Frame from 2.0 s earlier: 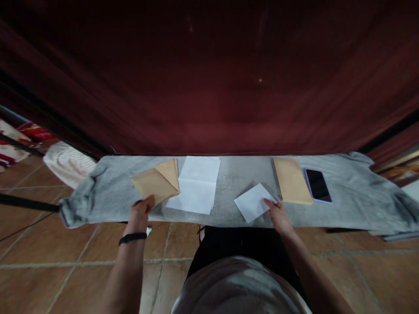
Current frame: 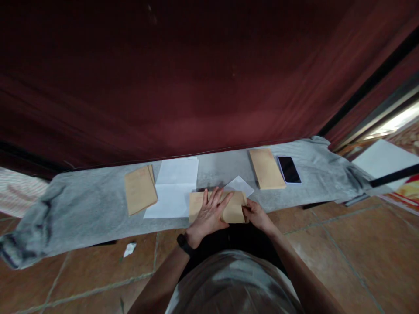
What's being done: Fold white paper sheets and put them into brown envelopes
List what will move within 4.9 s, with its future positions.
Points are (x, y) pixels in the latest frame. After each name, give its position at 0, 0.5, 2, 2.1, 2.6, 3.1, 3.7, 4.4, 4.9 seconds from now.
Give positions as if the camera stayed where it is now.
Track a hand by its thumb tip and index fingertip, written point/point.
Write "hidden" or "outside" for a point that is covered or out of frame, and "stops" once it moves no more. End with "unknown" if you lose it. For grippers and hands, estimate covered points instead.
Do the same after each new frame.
small folded white paper: (239, 187) (239, 187) (240, 187) (244, 185) (242, 195) stops
brown envelope: (217, 208) (216, 209) (201, 211) (202, 211) (200, 211) (202, 209) (207, 209) (216, 207) (217, 207)
left hand: (226, 224)/(231, 195) (229, 222)/(230, 195) (216, 219)/(207, 193) (217, 218)/(206, 193) (216, 218)/(207, 193) (217, 218)/(209, 193) (221, 218)/(218, 193) (227, 219)/(228, 193) (227, 220)/(230, 194)
right hand: (241, 210)/(236, 205) (237, 208)/(233, 206) (254, 188)/(256, 188) (259, 188)/(261, 188) (258, 193)/(257, 195) (258, 193)/(257, 195) (252, 198)/(250, 202) (241, 204)/(238, 203) (240, 206)/(239, 199)

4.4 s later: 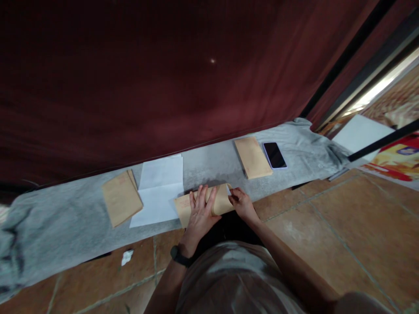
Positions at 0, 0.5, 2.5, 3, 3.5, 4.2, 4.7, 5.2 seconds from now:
brown envelope: (204, 204) (205, 204) (213, 179) (211, 177) stops
left hand: (217, 214)/(214, 189) (218, 215)/(216, 190) (217, 199)/(212, 191) (211, 199)/(206, 188) (212, 180)/(212, 168) (220, 189)/(222, 178) (212, 205)/(217, 197) (210, 207)/(216, 198)
right hand: (230, 197)/(226, 197) (229, 200)/(227, 192) (226, 195)/(226, 195) (232, 192)/(233, 184) (223, 199)/(217, 191) (226, 197)/(218, 191) (224, 197)/(220, 194) (216, 212)/(212, 199)

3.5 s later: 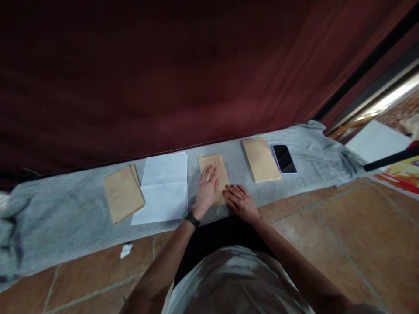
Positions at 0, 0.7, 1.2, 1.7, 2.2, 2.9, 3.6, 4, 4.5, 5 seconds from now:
brown envelope: (215, 180) (216, 180) (215, 179) (215, 179) (215, 179) (216, 180) (215, 173) (226, 179) (219, 180) (219, 179)
left hand: (218, 181)/(219, 169) (226, 191)/(228, 180) (217, 208)/(222, 200) (215, 210)/(221, 200) (215, 214)/(214, 200) (213, 213)/(211, 201) (227, 197)/(218, 183) (223, 200)/(217, 188) (212, 201)/(211, 193) (225, 173)/(224, 163)
right hand: (228, 202)/(222, 193) (231, 201)/(224, 193) (230, 200)/(225, 196) (221, 215)/(217, 202) (231, 211)/(227, 197) (229, 211)/(226, 197) (229, 199)/(225, 194) (227, 199)/(226, 202) (229, 210)/(225, 197) (228, 211)/(225, 196)

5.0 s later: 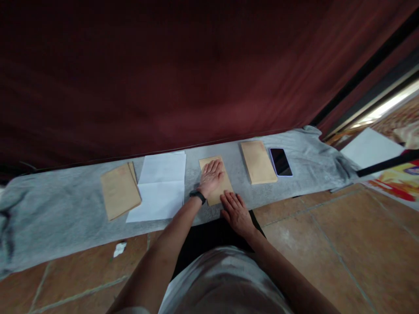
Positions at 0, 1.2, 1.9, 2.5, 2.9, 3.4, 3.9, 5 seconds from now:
brown envelope: (216, 180) (215, 189) (204, 193) (215, 186) (257, 160) (263, 163) stops
left hand: (222, 174)/(222, 164) (230, 216)/(228, 196) (231, 224)/(227, 202) (226, 216)/(224, 198) (225, 217)/(225, 201) stops
right hand: (224, 211)/(221, 197) (232, 212)/(225, 204) (234, 197)/(233, 193) (226, 197)/(228, 197) (265, 175)/(267, 175) (270, 175)/(276, 176) (272, 176)/(280, 177) (270, 183)/(273, 183)

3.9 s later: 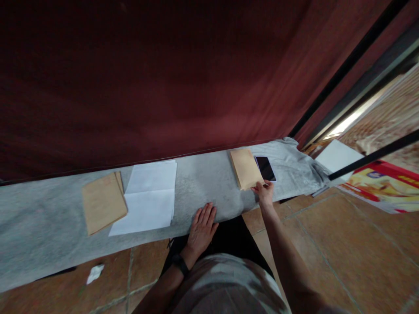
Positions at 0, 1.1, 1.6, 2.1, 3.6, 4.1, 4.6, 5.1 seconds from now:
creased white paper sheet: (147, 194) (147, 194) (147, 194) (147, 194) (196, 198) (201, 196) (203, 161) (203, 192)
left hand: (215, 224)/(216, 209) (216, 224)/(217, 209) (223, 205)/(222, 194) unknown

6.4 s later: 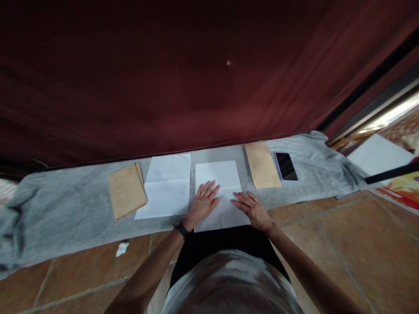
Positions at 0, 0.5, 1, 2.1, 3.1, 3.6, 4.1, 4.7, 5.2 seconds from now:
creased white paper sheet: (220, 191) (219, 191) (220, 185) (219, 183) (220, 181) (219, 179) (219, 181) (221, 181) (226, 188)
left hand: (218, 200)/(219, 187) (194, 224)/(207, 214) (198, 201)/(199, 200) (204, 194)/(204, 195) (205, 182)/(198, 182) (221, 184)/(219, 173) (214, 185)/(206, 174) (215, 185)/(207, 174) (220, 200)/(221, 187)
right hand: (247, 215)/(232, 202) (244, 213)/(234, 205) (242, 195)/(240, 192) (239, 193)/(239, 195) (226, 185)/(227, 174) (222, 190)/(221, 177) (230, 184)/(233, 173) (229, 170)/(228, 168) (238, 187)/(237, 192)

